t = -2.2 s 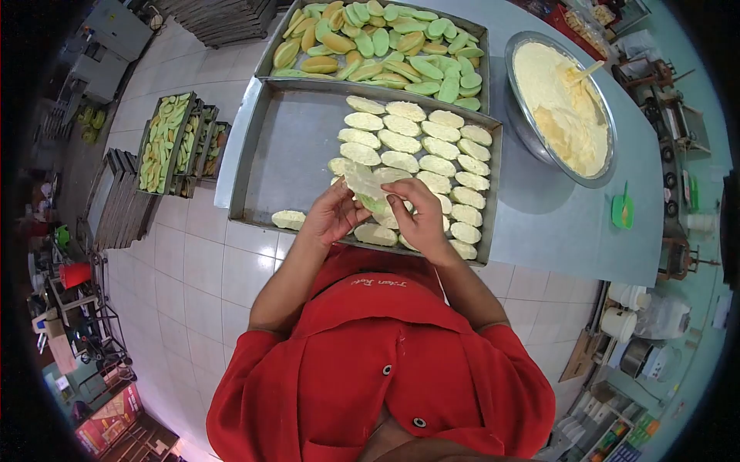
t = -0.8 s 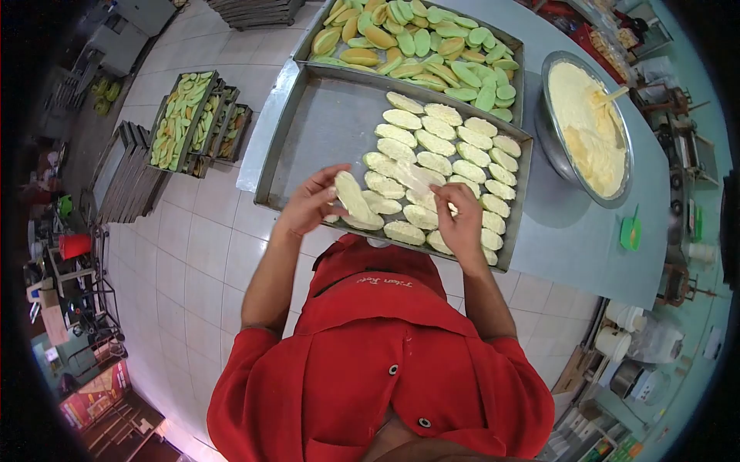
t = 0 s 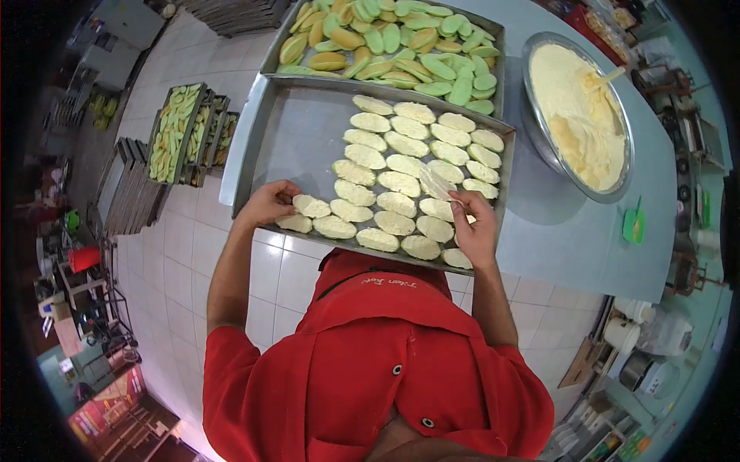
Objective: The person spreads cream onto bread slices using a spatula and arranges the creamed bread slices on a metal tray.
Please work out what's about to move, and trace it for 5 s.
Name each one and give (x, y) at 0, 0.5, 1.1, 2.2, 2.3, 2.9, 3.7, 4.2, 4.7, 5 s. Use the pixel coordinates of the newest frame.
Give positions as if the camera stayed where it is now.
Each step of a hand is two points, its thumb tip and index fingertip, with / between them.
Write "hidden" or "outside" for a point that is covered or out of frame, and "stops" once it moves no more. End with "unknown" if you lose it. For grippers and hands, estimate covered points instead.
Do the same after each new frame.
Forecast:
clear plastic spatula: (438, 185) (567, 171) (587, 160) (553, 153) (505, 154) (391, 182) (378, 189) (393, 180) stops
oval green bread slice: hidden hidden (363, 32) (361, 81) (376, 117) (358, 178) (360, 191) (319, 185) stops
left hand: (295, 212)/(298, 195) (369, 69)/(368, 61) (373, 46)/(365, 31) (350, 76)/(353, 69) (364, 110)/(371, 97) (335, 172)/(350, 155) (337, 180)/(356, 167) (306, 187)/(307, 168) (300, 187)/(300, 173) (293, 199)/(290, 183)
right hand: (458, 205)/(453, 194) (576, 195)/(577, 188) (607, 176)/(601, 166) (560, 175)/(557, 167) (513, 176)/(511, 171) (422, 200)/(412, 188) (404, 210)/(392, 196) (411, 200)/(409, 194) (421, 199)/(419, 191) (417, 194)/(415, 186)

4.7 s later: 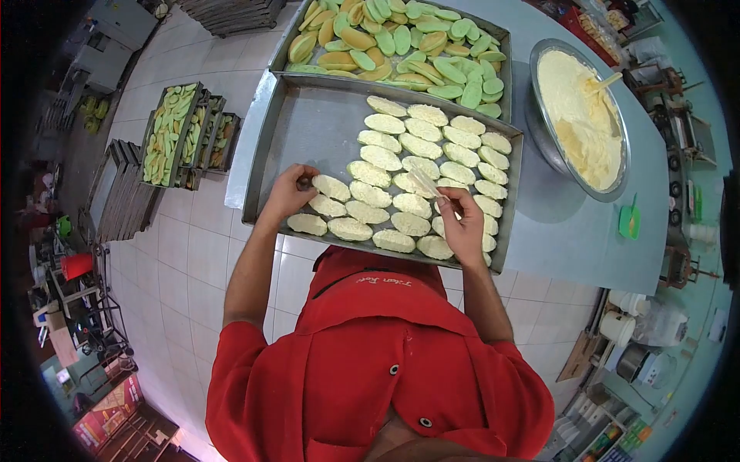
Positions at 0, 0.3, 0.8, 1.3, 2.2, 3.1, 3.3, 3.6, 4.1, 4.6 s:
clear plastic spatula: (423, 182) (419, 180) (436, 183) (491, 204) (507, 207) (374, 191) (377, 188) (366, 205) (407, 190) (457, 169)
oval green bread slice: hidden hidden hidden hidden (434, 57) (365, 191) (348, 197) (357, 198) (385, 202) (365, 192)
left hand: (315, 189)/(314, 175) (307, 201)/(303, 185) (321, 159)/(319, 144) (429, 66)/(427, 56) (449, 59)/(444, 48) (340, 185)/(356, 170) (325, 189)/(345, 175) (338, 193)/(353, 179) (367, 191)/(386, 182) (347, 187)/(346, 166)
right hand: (442, 201)/(440, 192) (438, 196)/(436, 188) (453, 199)/(451, 192) (500, 222)/(498, 216) (516, 224)/(512, 219) (400, 208)/(392, 198) (410, 206)/(401, 197) (402, 217)/(389, 207) (432, 208)/(420, 198) (478, 186)/(475, 181)

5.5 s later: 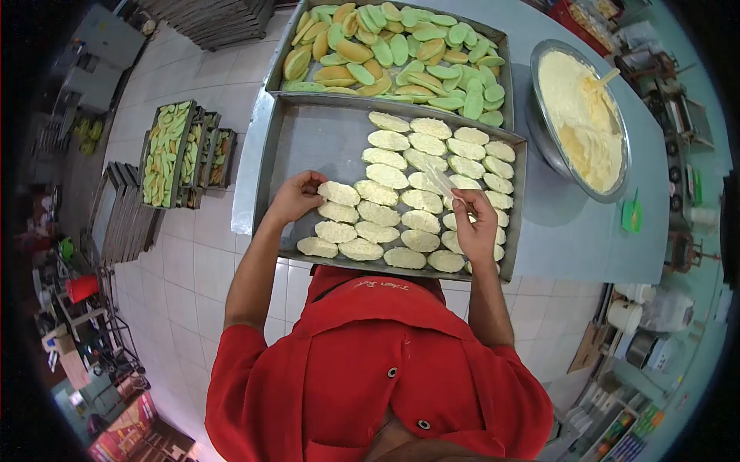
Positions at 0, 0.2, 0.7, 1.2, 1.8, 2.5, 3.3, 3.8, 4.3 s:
clear plastic spatula: (441, 181) (462, 191) (511, 224) (541, 229) (478, 198) (407, 191) (397, 185) (436, 188) (457, 192)
oval green bread slice: hidden hidden hidden hidden (395, 161) (378, 194) (373, 195) (346, 183) (336, 171)
left hand: (323, 202)/(326, 182) (317, 180)/(320, 163) (459, 100)/(460, 90) (466, 93)/(470, 82) (396, 142)/(419, 144) (360, 186)/(376, 174) (353, 181)/(377, 174) (336, 183)/(337, 165) (323, 181)/(324, 164)
right hand: (458, 202)/(455, 194) (475, 212)/(474, 202) (520, 244)/(521, 235) (547, 248)/(548, 241) (492, 211)/(489, 203) (438, 202)/(430, 193) (424, 205)/(411, 192) (458, 204)/(453, 198) (478, 209)/(474, 203)

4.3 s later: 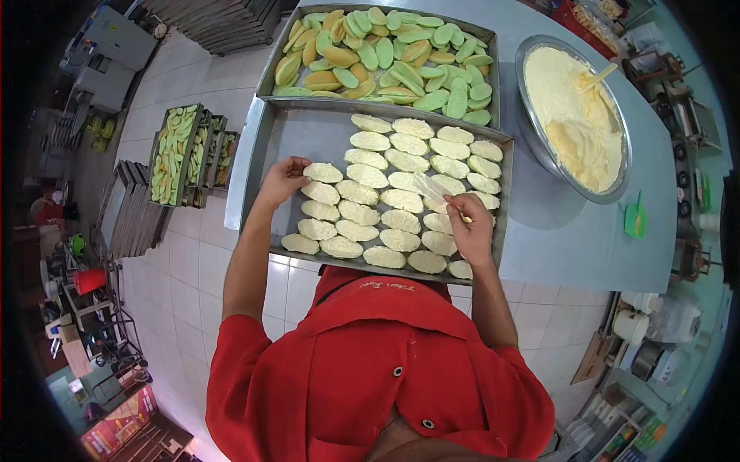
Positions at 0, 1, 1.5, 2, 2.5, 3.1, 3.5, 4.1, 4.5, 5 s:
clear plastic spatula: (431, 189) (520, 231) (585, 173) (562, 150) (575, 131) (410, 181) (409, 179) (377, 180) (402, 172) (430, 188)
oval green bread slice: hidden hidden (425, 72) (332, 160) (374, 192) (396, 187) (382, 198) (362, 196) (339, 193) (324, 152)
left hand: (307, 180)/(309, 165) (460, 116)/(442, 102) (420, 83)/(420, 66) (317, 146)/(339, 141) (359, 188)/(368, 172) (372, 173)/(396, 158) (361, 184)/(384, 171) (339, 181)/(362, 167) (329, 185)/(338, 166) (309, 159)/(312, 142)
right hand: (453, 207)/(449, 201) (528, 255)/(529, 244) (596, 202)/(596, 191) (573, 153)/(567, 142) (582, 144)/(578, 137) (437, 202)/(430, 189) (444, 186)/(433, 177) (408, 198)/(391, 188) (428, 191)/(420, 184) (448, 209)/(446, 204)

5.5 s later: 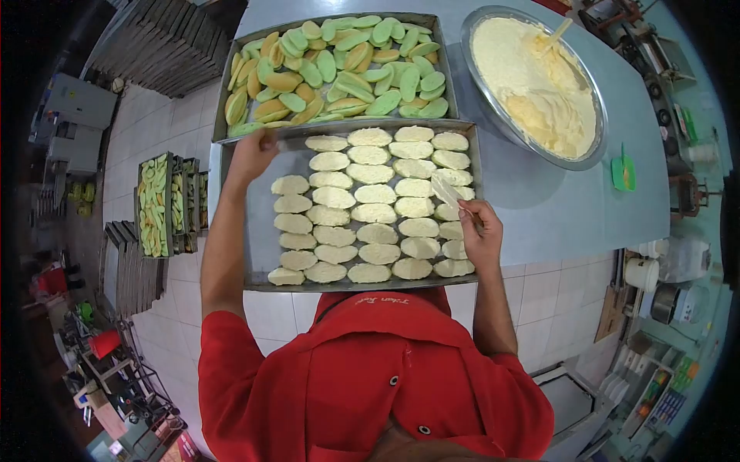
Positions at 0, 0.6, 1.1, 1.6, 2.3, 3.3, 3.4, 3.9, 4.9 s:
clear plastic spatula: (446, 192) (502, 207) (447, 188) (330, 218) (315, 252) (421, 204) (424, 204) (471, 195) (551, 115)
oval green bread slice: hidden (375, 76) (355, 136) (331, 218) (307, 217) (286, 164) stops
left hand: (275, 147)/(271, 135) (382, 106)/(380, 88) (348, 121)/(365, 115) (301, 215)/(323, 197) (284, 211)/(302, 195) (273, 171)/(270, 154) (275, 169)/(271, 153) (266, 155)/(266, 142) (331, 87)/(326, 80)
right hand: (464, 211)/(462, 206) (514, 227)/(513, 220) (463, 203)/(460, 195) (362, 226)/(348, 219) (356, 250)/(335, 244) (448, 220)/(446, 218) (453, 220)/(449, 216) (489, 218)/(488, 213) (573, 131)/(567, 121)

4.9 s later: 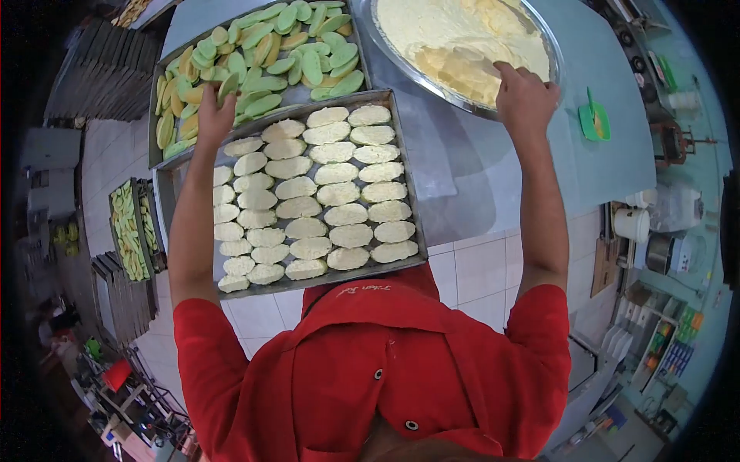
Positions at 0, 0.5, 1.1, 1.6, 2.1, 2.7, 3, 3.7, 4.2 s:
clear plastic spatula: (476, 62) (465, 69) (260, 212) (262, 219) (239, 253) (284, 198) (315, 201) (383, 180) (467, 175)
oval green bread slice: (228, 88) (216, 225) (279, 222) (261, 232) (249, 228) (230, 212) (207, 160) (214, 158) (214, 158)
left hand: (231, 92)/(226, 86) (205, 224)/(216, 207) (244, 226)/(263, 197) (230, 233)/(253, 213) (219, 228)/(238, 212) (209, 218)/(210, 192) (198, 170)/(190, 155) (195, 138)/(191, 136) (264, 86)/(265, 75)
right hand: (508, 77)/(500, 67) (478, 74)/(473, 68) (291, 226)/(278, 214) (303, 217)/(280, 213) (272, 253)/(249, 252) (311, 208)/(303, 205) (341, 217)/(335, 213) (407, 202)/(404, 195) (484, 198)/(482, 189)

